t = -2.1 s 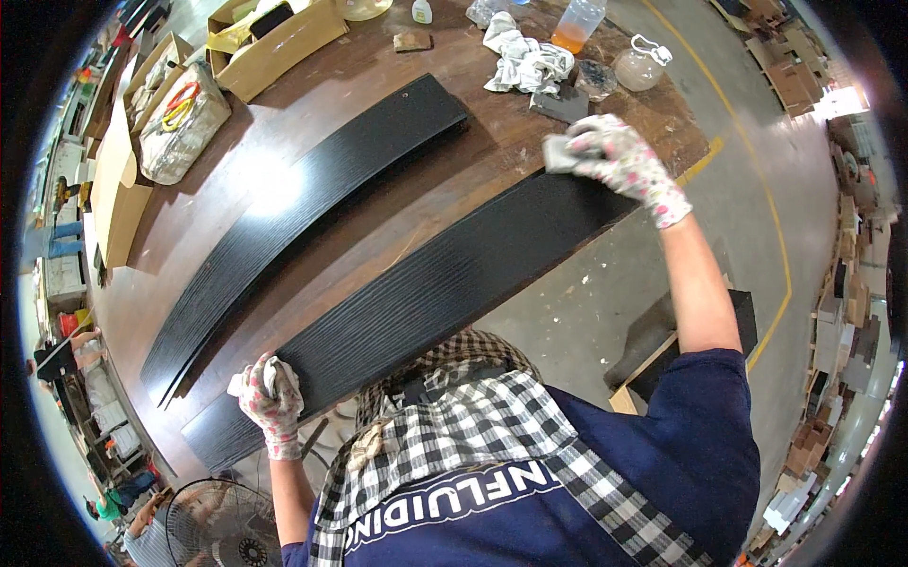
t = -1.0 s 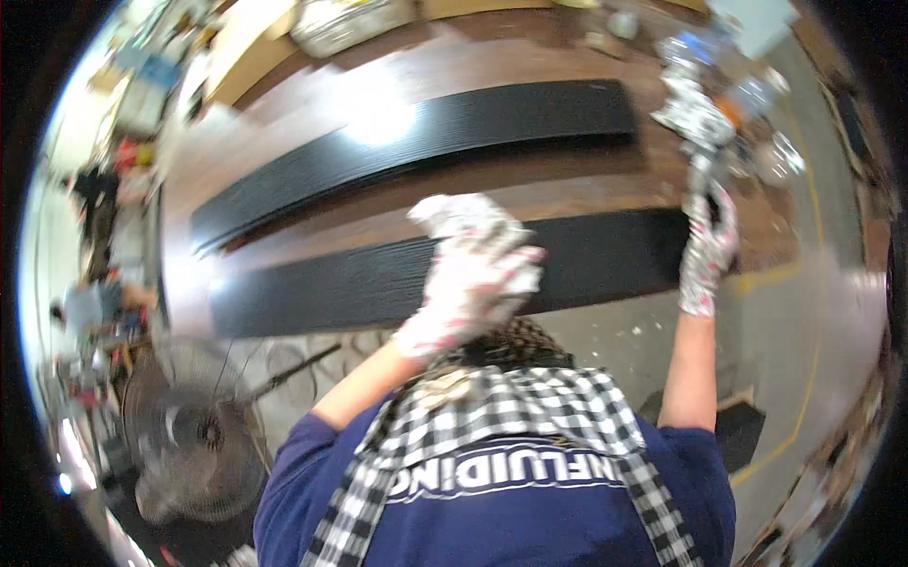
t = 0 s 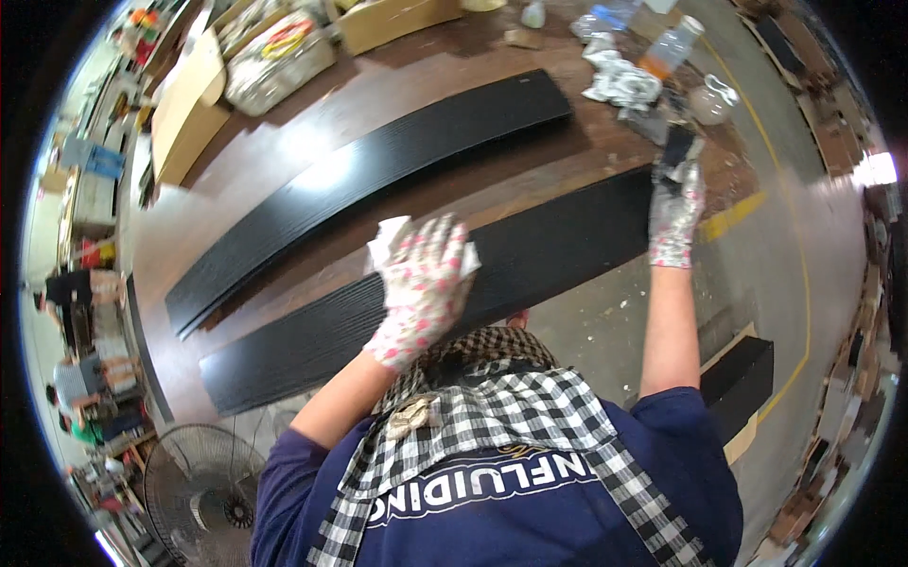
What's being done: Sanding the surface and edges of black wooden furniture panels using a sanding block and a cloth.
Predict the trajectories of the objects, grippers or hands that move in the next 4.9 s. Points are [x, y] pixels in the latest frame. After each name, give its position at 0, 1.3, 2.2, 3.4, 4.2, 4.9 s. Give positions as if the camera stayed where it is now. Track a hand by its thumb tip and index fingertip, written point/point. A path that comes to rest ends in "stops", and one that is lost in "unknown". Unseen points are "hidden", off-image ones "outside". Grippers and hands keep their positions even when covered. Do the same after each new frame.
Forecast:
grey sanding block: [678, 147] [706, 162] [727, 208] [548, 204] [306, 304] [245, 332]
white cloth: [404, 248] [337, 268] [346, 296] [433, 325] [310, 374] [338, 370]
long black wooden panel: [461, 281] [479, 276] [522, 268] [486, 276] [344, 337] [324, 335]
left hand: [463, 272]/[456, 228] [401, 318]/[375, 240] [416, 340]/[409, 260] [437, 344]/[413, 298] [315, 371]/[305, 378] [347, 393]/[332, 379]
right hand: [695, 167]/[688, 152] [721, 177]/[713, 163] [740, 229]/[736, 213] [569, 221]/[554, 194] [326, 313]/[309, 297] [257, 338]/[245, 324]

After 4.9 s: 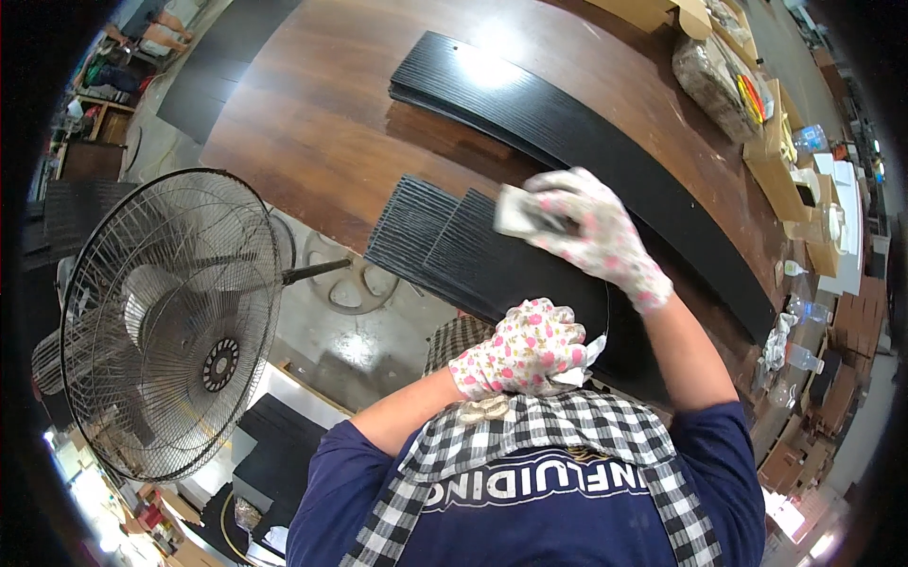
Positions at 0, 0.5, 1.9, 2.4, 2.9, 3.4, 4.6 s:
grey sanding block: [519, 213] [490, 196] [646, 307] [673, 326] [694, 341] [715, 373] [731, 383]
white cloth: [582, 360] [591, 359] [566, 365] [548, 354] [580, 369] [670, 395] [659, 384]
long black wooden panel: [603, 323] [607, 304] [575, 322] [574, 332] [591, 338] [627, 365] [639, 362]
left hand: [559, 379]/[568, 361] [571, 379]/[580, 357] [541, 374]/[551, 360] [537, 363]/[545, 349] [572, 377]/[582, 361] [665, 396]/[676, 390] [656, 386]/[665, 378]
right hand: [533, 240]/[530, 208] [523, 213]/[504, 187] [647, 337]/[657, 306] [670, 351]/[682, 330] [688, 364]/[702, 343] [709, 389]/[718, 375] [728, 391]/[728, 389]

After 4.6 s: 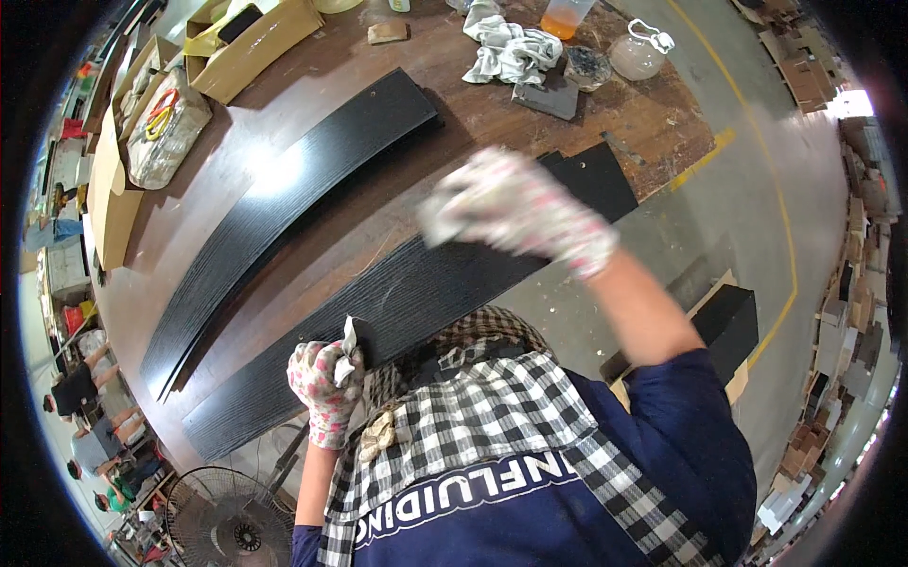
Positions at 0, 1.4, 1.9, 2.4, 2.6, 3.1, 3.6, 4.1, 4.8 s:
grey sanding block: [440, 221] [518, 271] [460, 314] [387, 327] [417, 314] [306, 375] [254, 406] [231, 411] [335, 354]
white cloth: [345, 354] [333, 346] [342, 341] [269, 402] [275, 424] [344, 437] [318, 443] [307, 446] [291, 448]
long black wooden panel: [414, 292] [411, 264] [399, 280] [346, 315] [350, 312] [338, 306] stops
left hand: [354, 353]/[339, 348] [342, 346]/[328, 343] [347, 338]/[335, 333] [278, 399]/[265, 388] [281, 420]/[274, 418] [348, 445]/[341, 426] [321, 449]/[316, 436] [311, 450]/[303, 431] [297, 454]/[293, 443]
right hand: [451, 232]/[454, 227] [522, 293]/[544, 264] [459, 342]/[474, 314] [391, 352]/[407, 330] [413, 327]/[432, 317] [320, 393]/[314, 375] [269, 416]/[252, 405] [247, 419]/[233, 411] [339, 365]/[341, 353]

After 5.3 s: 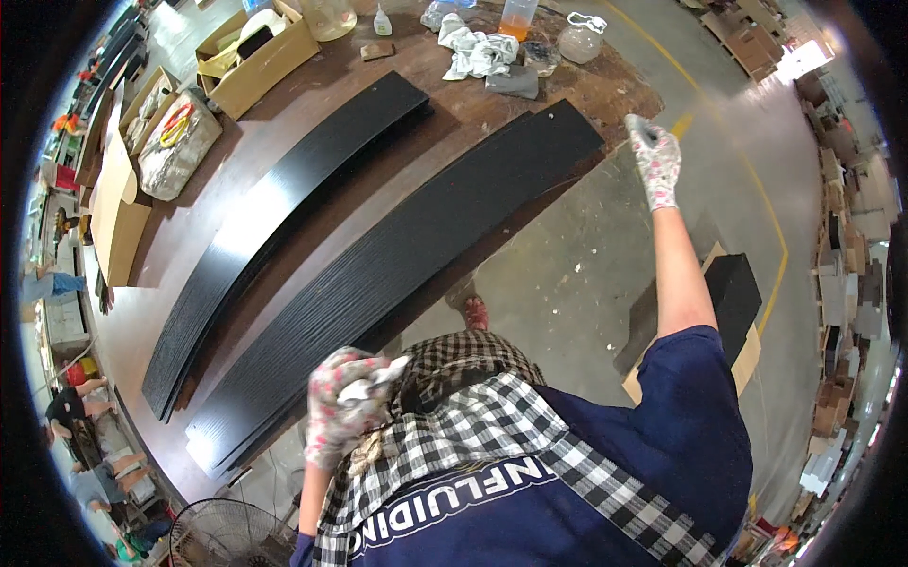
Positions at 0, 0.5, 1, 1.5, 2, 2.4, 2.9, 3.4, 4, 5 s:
grey sanding block: [638, 130] [531, 83] [552, 73] [583, 71] [569, 74] [567, 168] [729, 134] [529, 217] [686, 180] [671, 201]
white cloth: [372, 381] [511, 190] [383, 264] [197, 435] [428, 196] [485, 191] [424, 180] [406, 191] [485, 191] [461, 237]
long black wooden panel: [397, 248] [418, 235] [387, 280] [345, 322] [384, 276] [454, 226] [454, 226] [454, 226] [454, 226] [447, 195]
left hand: [385, 386]/[381, 363] [516, 194]/[502, 163] [383, 264]/[350, 240] [195, 430]/[186, 432] [494, 183]/[487, 147] [499, 177]/[515, 150] [418, 138]/[424, 133] [415, 136]/[435, 135] [416, 177]/[427, 160] [426, 237]/[415, 200]
right hand: [628, 123]/[640, 123] [539, 85]/[532, 78] [559, 84]/[556, 74] [584, 72]/[583, 66] [576, 74]/[574, 67] [605, 154]/[544, 145] [744, 143]/[716, 111] [589, 193]/[487, 196] [678, 151]/[633, 122] [668, 209]/[673, 184]

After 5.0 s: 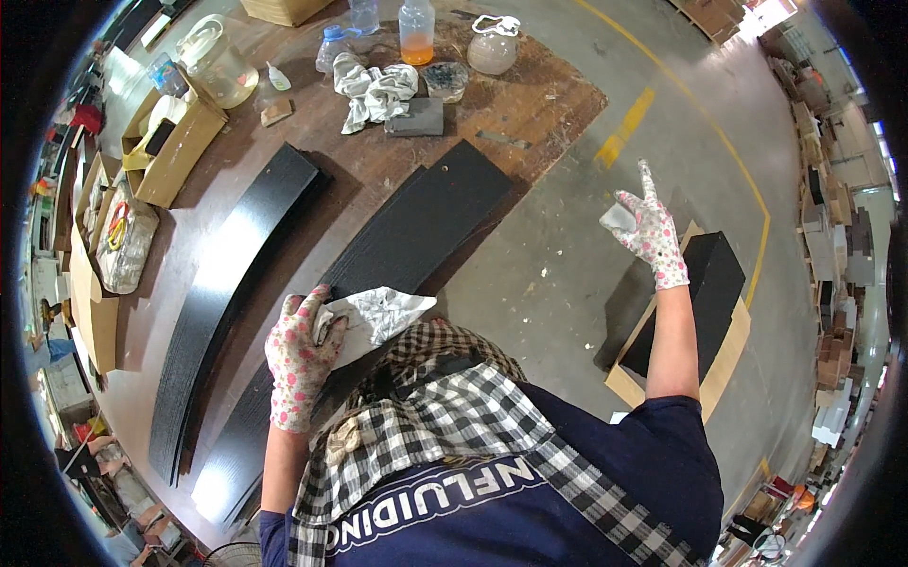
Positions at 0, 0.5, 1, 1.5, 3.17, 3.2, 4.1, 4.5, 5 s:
grey sanding block: [619, 220] [591, 253] [562, 278] [630, 346] [526, 120] [523, 120] [342, 118] [414, 175] [421, 166]
white cloth: [372, 318] [372, 318] [447, 308] [554, 289] [321, 392] [324, 394] [213, 353] [201, 359] [248, 379]
long black wooden panel: [348, 281] [347, 279] [364, 247] [364, 247] [354, 321] [355, 324] [249, 277] [238, 278] [220, 279]
left hand: [337, 323]/[321, 289] [340, 320]/[326, 292] [447, 283]/[462, 224] [585, 267]/[588, 259] [322, 422]/[262, 362] [323, 423]/[264, 363] [212, 374]/[176, 322] [194, 371]/[159, 329] [276, 406]/[248, 387]
right hand: [615, 230]/[621, 198] [582, 250]/[582, 226] [564, 297]/[550, 252] [629, 361]/[635, 310] [541, 122]/[534, 115] [537, 118]/[532, 112] [347, 121]/[353, 99] [425, 180]/[427, 160] [428, 174]/[434, 155]

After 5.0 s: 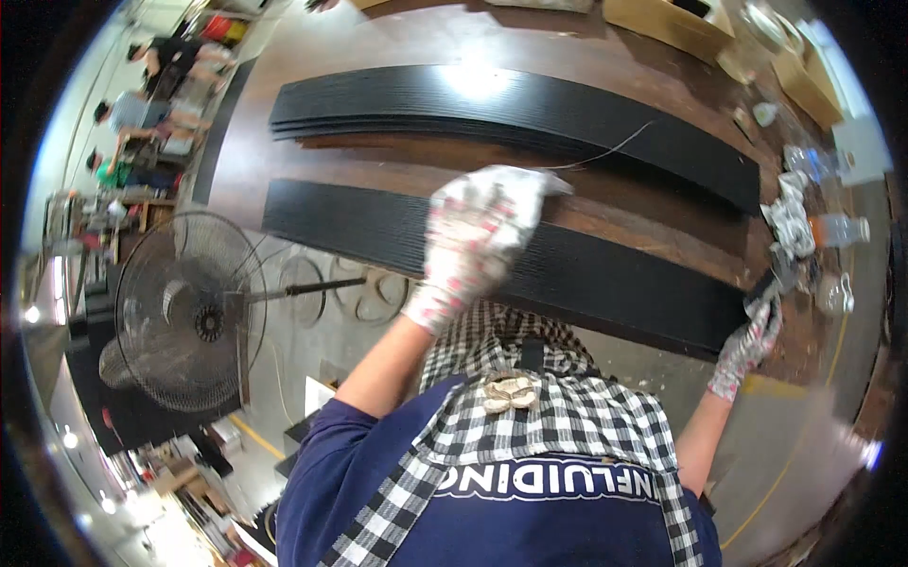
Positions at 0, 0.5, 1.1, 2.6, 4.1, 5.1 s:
grey sanding block: [763, 292] [710, 219] [285, 169] [394, 191] [436, 201] [646, 255]
white cloth: [514, 198] [450, 178] [381, 191] [400, 244] [384, 234] [614, 287]
left hand: [499, 244]/[506, 202] [434, 225]/[428, 185] [390, 251]/[392, 218] [388, 289]/[395, 271] [367, 261]/[376, 248] [597, 334]/[621, 300]
right hand: [766, 305]/[770, 296] [709, 248]/[719, 227] [299, 178]/[289, 159] [403, 211]/[398, 185] [440, 224]/[443, 197] [652, 280]/[651, 259]

